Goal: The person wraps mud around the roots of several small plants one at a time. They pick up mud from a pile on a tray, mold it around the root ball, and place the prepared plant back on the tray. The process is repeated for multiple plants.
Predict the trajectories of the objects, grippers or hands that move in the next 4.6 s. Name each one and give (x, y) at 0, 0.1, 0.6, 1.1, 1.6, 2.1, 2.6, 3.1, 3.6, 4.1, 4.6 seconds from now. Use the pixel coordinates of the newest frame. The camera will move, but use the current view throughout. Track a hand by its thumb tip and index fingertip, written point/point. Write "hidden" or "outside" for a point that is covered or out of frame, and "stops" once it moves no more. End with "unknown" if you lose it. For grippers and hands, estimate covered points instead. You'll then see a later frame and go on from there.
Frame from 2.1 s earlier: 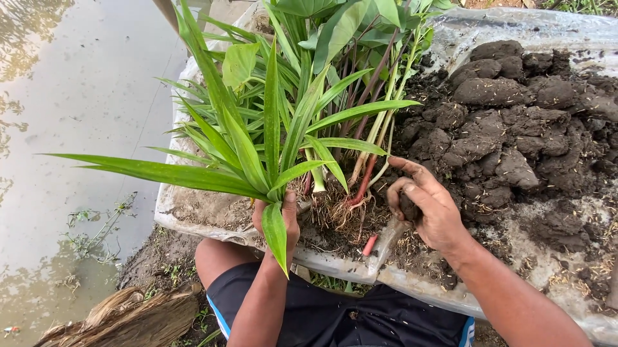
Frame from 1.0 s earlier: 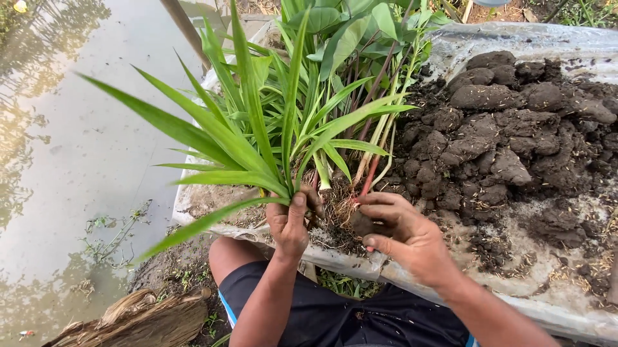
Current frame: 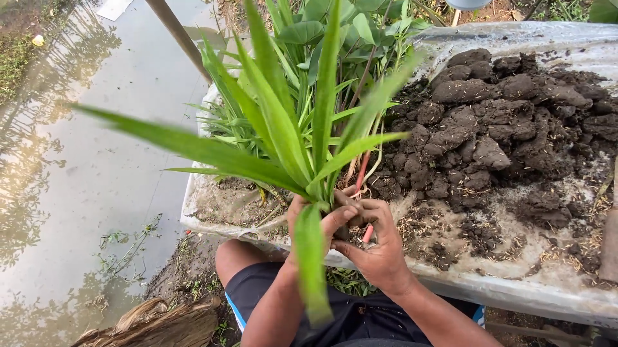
pandan plant with long green leaves: (295, 166) (287, 172) (280, 176) (287, 163) (297, 177) (309, 176) (267, 178) (287, 181) (280, 191) stops
small lump of dark mud: (350, 222) (345, 230) (346, 232) (341, 226) (342, 228) (347, 228) (322, 221) (321, 221) (315, 224) stops
small lump of dark mud: hidden hidden hidden hidden hidden hidden hidden (540, 202) (542, 196) (541, 230) (525, 230)
left hand: (356, 209)/(345, 204) (349, 209)/(347, 206) (351, 203)/(341, 187) (311, 212)/(353, 194) (311, 205)/(353, 220) (314, 224)/(363, 222) (291, 190)/(325, 208) (299, 213)/(329, 217) (290, 213)/(321, 221) (291, 215)/(319, 220) (280, 214)/(320, 223)
right hand: (333, 244)/(350, 219) (333, 249)/(351, 221) (339, 248)/(346, 214) (344, 242)/(356, 203) (343, 240)/(346, 214) (350, 231)/(352, 211) (408, 241)/(412, 219) (520, 208)/(539, 187) (539, 210)/(555, 187) (533, 240)/(547, 217) (526, 215)/(523, 212)

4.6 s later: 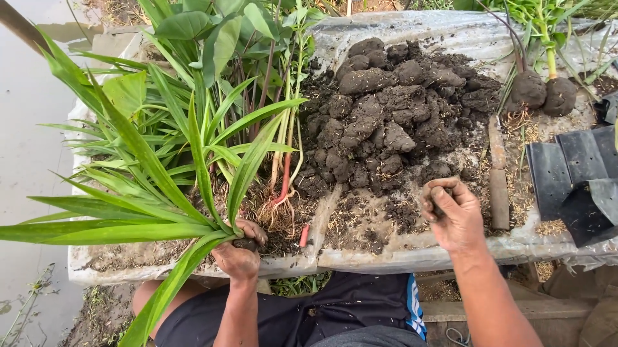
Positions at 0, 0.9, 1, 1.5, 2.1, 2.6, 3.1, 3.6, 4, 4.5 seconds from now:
small lump of dark mud: (437, 202) (381, 227) (367, 217) (370, 227) (354, 216) (359, 227) (359, 230) (344, 213) (347, 223) (354, 226)
left hand: (204, 242)/(252, 239) (211, 239)/(256, 237) (211, 239)/(256, 238) (213, 236)/(256, 236) (216, 235)/(257, 237) stops
right hand: (436, 189)/(433, 187) (389, 198)/(392, 235) (380, 207)/(368, 210) (380, 198)/(377, 224) (360, 209)/(349, 189) (358, 201)/(351, 213) (365, 198)/(368, 239) (349, 210)/(330, 190) (354, 197)/(336, 207) (355, 196)/(361, 232)

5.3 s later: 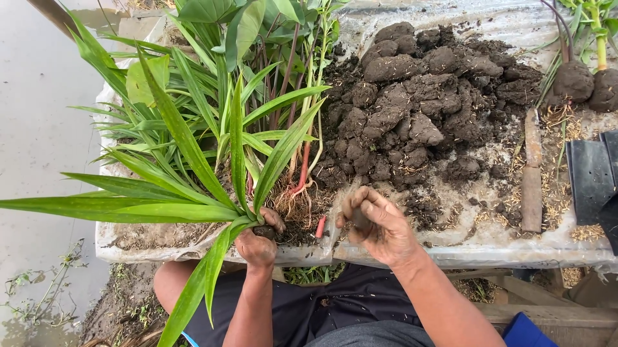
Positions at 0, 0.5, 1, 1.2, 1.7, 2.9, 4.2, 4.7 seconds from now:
small lump of dark mud: (362, 219) (376, 216) (364, 210) (376, 214) (371, 220) (348, 230) (334, 228) (340, 231)
right hand: (364, 205)/(358, 205) (388, 179)/(374, 211) (371, 190)/(357, 192) (387, 178)/(373, 207) (382, 190)/(374, 222) (348, 208)/(344, 236) (335, 217)/(328, 210) (342, 201)/(347, 235)

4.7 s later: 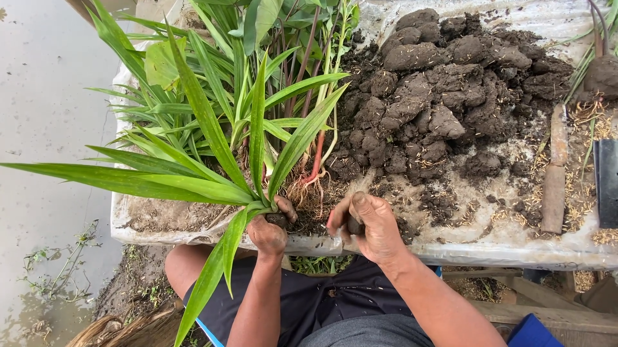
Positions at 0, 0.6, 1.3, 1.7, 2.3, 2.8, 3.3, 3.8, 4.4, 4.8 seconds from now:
pandan plant with long green leaves: (237, 190) (238, 188) (237, 190) (238, 189) (242, 185) (251, 185) (222, 190) (240, 187) (245, 182) (268, 183)
small lump of dark mud: (276, 220) (276, 219) (276, 220) (276, 218) (276, 217) (276, 220) (270, 228) (276, 233) (281, 235) hidden
small lump of dark mud: (354, 223) (350, 221) (364, 224) (317, 214) (288, 211) (288, 212) (287, 221) (293, 228) (296, 230) (307, 232)
left hand: (253, 206)/(287, 211) (255, 205)/(287, 211) (253, 206)/(287, 211) (249, 209)/(289, 208) (255, 206)/(269, 194) (252, 204)/(283, 193) (231, 212)/(287, 212) (243, 203)/(287, 218) (253, 200)/(297, 201) (268, 204)/(298, 196)
right hand: (358, 192)/(361, 227) (352, 199)/(345, 205) (370, 191)/(364, 233) (317, 232)/(316, 195) (285, 224)/(290, 202) (292, 222)/(293, 207) (301, 228)/(309, 190) (296, 244)/(296, 202) (300, 237)/(297, 204) (300, 246)/(306, 210)

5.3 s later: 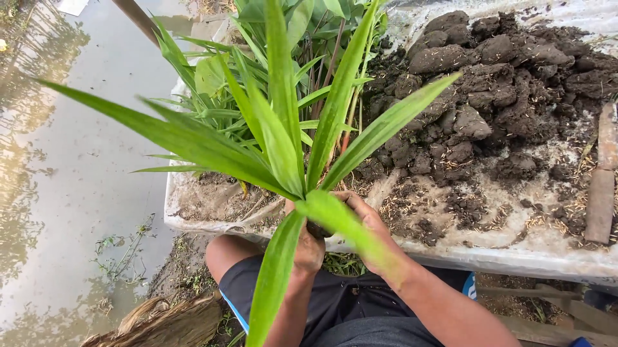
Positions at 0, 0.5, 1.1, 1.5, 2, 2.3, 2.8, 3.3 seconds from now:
pandan plant with long green leaves: (293, 173) (300, 170) (301, 165) (301, 150) (303, 151) (299, 158) (288, 157) (298, 156)
small lump of dark mud: (321, 228) (322, 224) (332, 214) (327, 214) (332, 216) (331, 215) (326, 214) (326, 210)
left hand: (299, 205)/(313, 183) (310, 211)/(308, 183) (283, 193)/(326, 180) (274, 204)/(309, 156) (276, 212)/(317, 162) (289, 207)/(321, 166) (274, 192)/(343, 204) (286, 192)/(319, 174)
right hand: (327, 212)/(327, 197) (319, 232)/(325, 195) (325, 223)/(330, 196) (322, 237)/(331, 190) (323, 232)/(334, 187) (334, 230)/(343, 194) (327, 235)/(336, 193) (329, 227)/(332, 198)

